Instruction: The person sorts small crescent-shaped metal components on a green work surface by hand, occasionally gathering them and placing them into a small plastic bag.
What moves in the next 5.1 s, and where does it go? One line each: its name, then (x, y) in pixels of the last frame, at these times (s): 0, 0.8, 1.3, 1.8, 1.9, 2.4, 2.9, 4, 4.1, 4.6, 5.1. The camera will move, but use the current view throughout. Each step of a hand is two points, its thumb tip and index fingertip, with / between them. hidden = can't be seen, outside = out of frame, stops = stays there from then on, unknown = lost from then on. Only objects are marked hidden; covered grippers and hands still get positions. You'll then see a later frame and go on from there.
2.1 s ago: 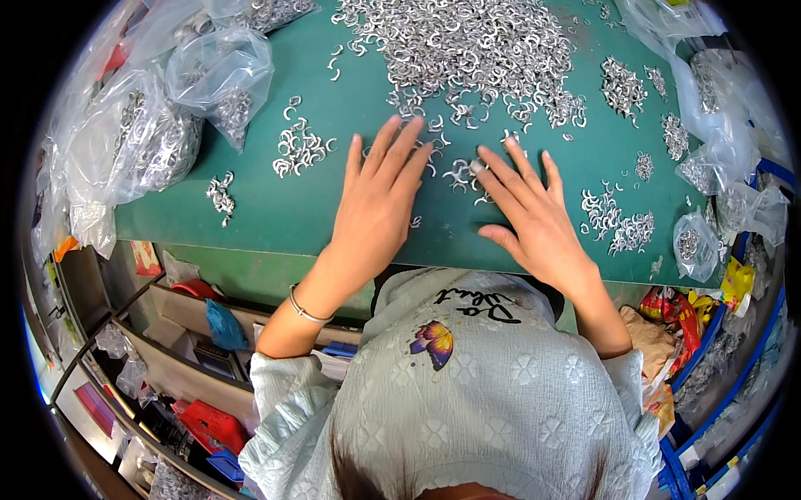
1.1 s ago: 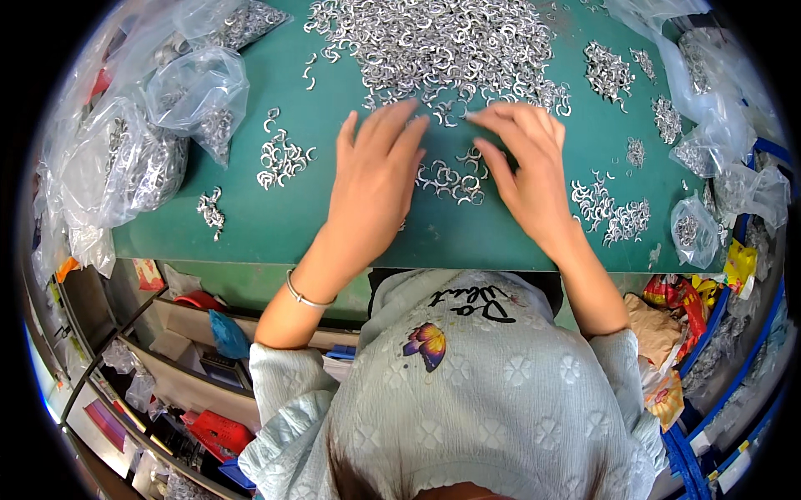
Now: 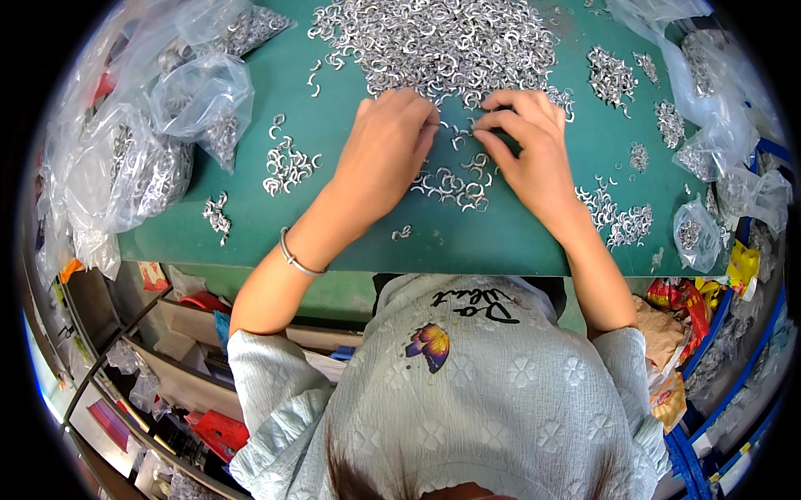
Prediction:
left hand: (436, 130)/(437, 122) (447, 136)/(452, 123) (404, 236)/(406, 219) (406, 229)/(404, 209) (375, 191)/(369, 168) (393, 174)/(395, 144) (402, 179)/(407, 154) (420, 193)/(440, 163) (411, 184)/(431, 162) (413, 197)/(429, 171) (415, 201)/(429, 179)
right hand: (479, 135)/(480, 123) (492, 141)/(494, 133) (438, 238)/(433, 227) (469, 196)/(467, 174) (448, 183)/(447, 166) (450, 152)/(451, 145) (458, 150)/(459, 147) (590, 110)/(591, 81) (518, 187)/(513, 123) (501, 214)/(498, 161) (498, 227)/(492, 188)

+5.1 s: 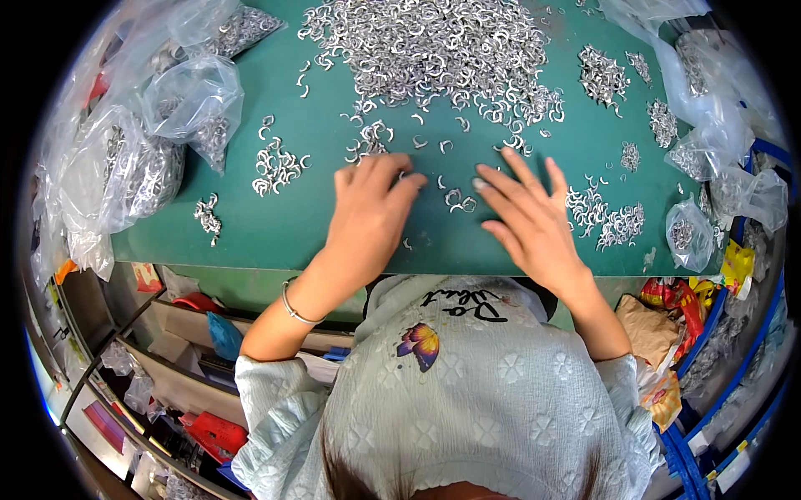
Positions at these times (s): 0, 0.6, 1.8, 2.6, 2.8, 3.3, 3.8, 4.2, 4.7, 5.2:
small bunch of silver metal pieces: (386, 241) (386, 241) (386, 241) hidden hidden hidden (386, 239) (389, 243) (448, 253) (520, 267)
left hand: (404, 201)/(418, 179) (413, 212)/(427, 184) (465, 238)/(487, 213) (442, 228)/(455, 203) (421, 218)/(436, 192) (388, 190)/(414, 151) (386, 246)/(387, 216) (388, 260)/(389, 250) (390, 250)/(417, 250) (519, 229)/(538, 238)
right hand: (487, 227)/(481, 189) (495, 245)/(492, 212) (510, 214)/(491, 182) (484, 228)/(479, 190) (495, 218)/(493, 177) (473, 232)/(457, 189) (470, 253)/(449, 205) (458, 273)/(440, 237) (420, 312)/(395, 287) (631, 196)/(638, 176)

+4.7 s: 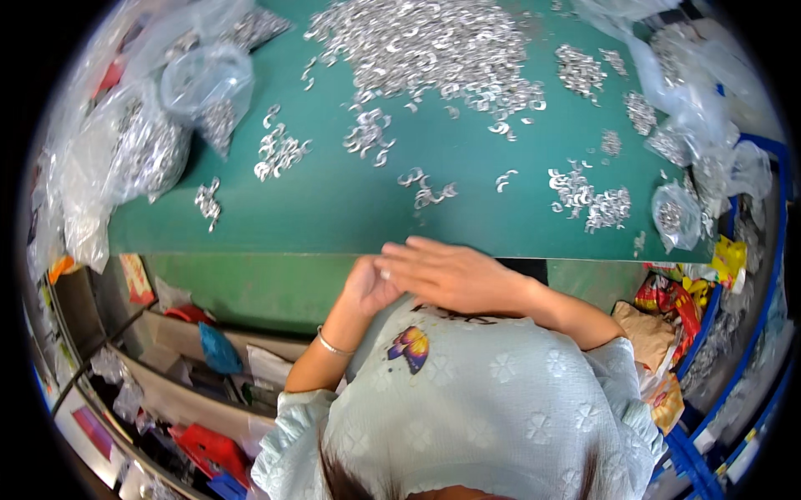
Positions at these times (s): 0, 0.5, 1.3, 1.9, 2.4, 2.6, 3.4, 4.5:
small bunch of silver metal pieces: (437, 227) (498, 232) hidden hidden hidden hidden hidden hidden
left hand: (384, 245)/(410, 245) (508, 202)/(528, 214) (552, 78)/(557, 77) (422, 227)/(423, 188) (440, 239)/(444, 208) (448, 236)/(457, 213) (425, 194)/(450, 156) (442, 197)/(472, 157)
right hand: (415, 299)/(389, 272) (615, 180)/(620, 161) (591, 191)/(598, 166) (461, 243)/(448, 204) (517, 212)/(514, 180) (499, 226)/(495, 184) (498, 227)/(497, 173) (508, 218)/(498, 181)

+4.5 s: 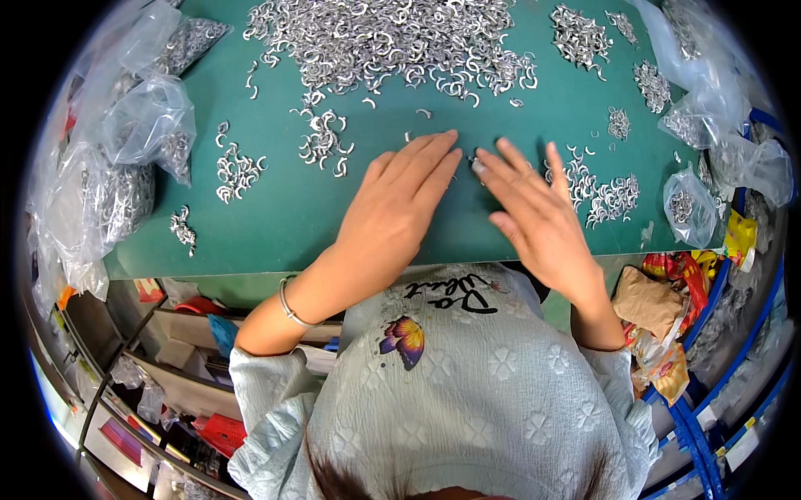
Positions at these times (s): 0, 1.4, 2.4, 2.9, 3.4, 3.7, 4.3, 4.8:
crescent-shaped metal piece: (516, 102) (516, 102) (516, 102) (516, 102) (544, 102) (599, 101) hidden hidden
left hand: (417, 199)/(448, 151) (421, 233)/(441, 202) (411, 135)/(422, 97) (422, 129)/(437, 111) (432, 135)/(447, 119) (428, 131)/(442, 116) (430, 133)/(440, 113) (437, 132)/(440, 120)
right hand: (495, 215)/(482, 174) (495, 195)/(471, 164) (506, 163)/(503, 152) (583, 98)/(591, 88) (546, 103)/(539, 105) (606, 103)/(599, 101) (594, 109)/(601, 99) (533, 103)/(540, 97)

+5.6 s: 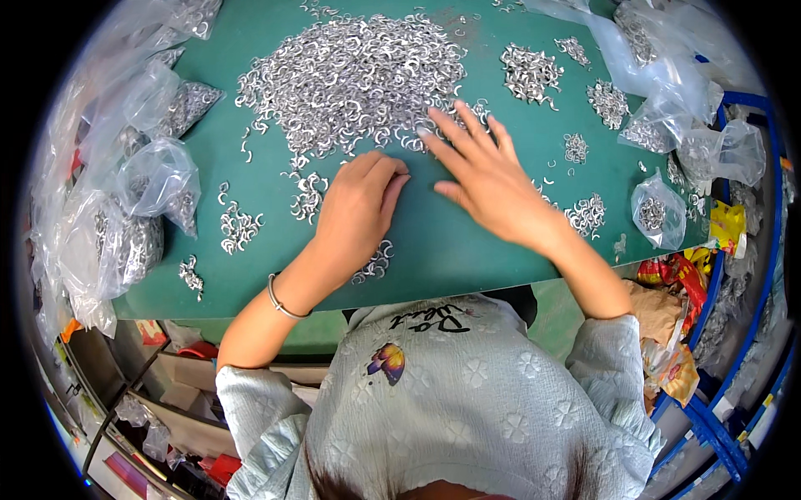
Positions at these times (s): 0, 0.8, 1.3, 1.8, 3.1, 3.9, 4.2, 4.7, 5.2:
left hand: (400, 181)/(401, 170) (377, 213)/(386, 188) (375, 228)/(384, 205) (375, 246)/(384, 228) (375, 260)/(382, 229) (365, 258)/(374, 238) (387, 247)/(392, 226) (397, 250)/(407, 231) (385, 248)/(392, 223)
right hand: (440, 183)/(429, 135) (453, 258)/(441, 208) (453, 263)/(437, 216) (452, 266)/(442, 235) (423, 263)/(408, 230) (433, 271)/(422, 237) (442, 255)/(434, 218) (454, 243)/(449, 226) (432, 268)/(421, 249)

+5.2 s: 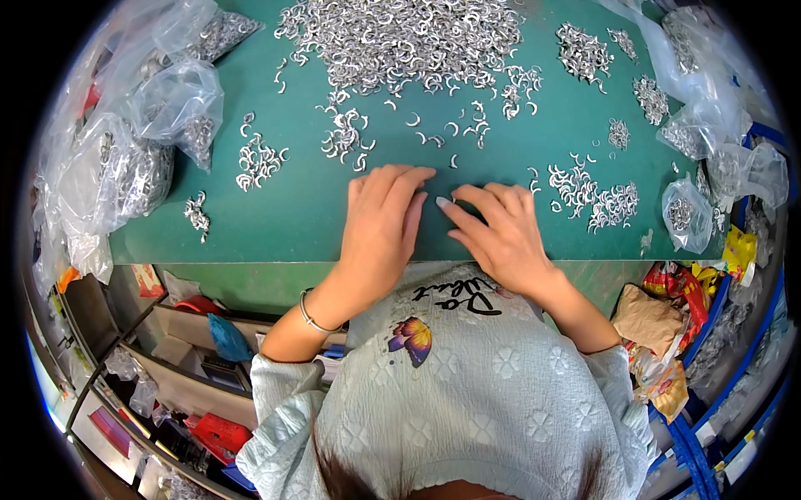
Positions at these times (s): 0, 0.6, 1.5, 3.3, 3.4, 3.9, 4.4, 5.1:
crescent-shaped metal piece: hidden hidden hidden hidden (457, 184) (483, 192) (651, 96) hidden
left hand: (417, 202)/(429, 174) (449, 224)/(467, 192) (417, 192)/(427, 166) (423, 191)/(421, 184) (450, 198)/(450, 191) (470, 201)/(482, 191) (420, 195)/(434, 171) (438, 213)/(448, 187)
right hand: (462, 231)/(454, 208) (484, 190)/(471, 161) (468, 204)/(463, 155) (471, 231)/(464, 189) (465, 213)/(466, 182) (495, 197)/(497, 195) (647, 104)/(650, 100) (493, 215)/(489, 197)

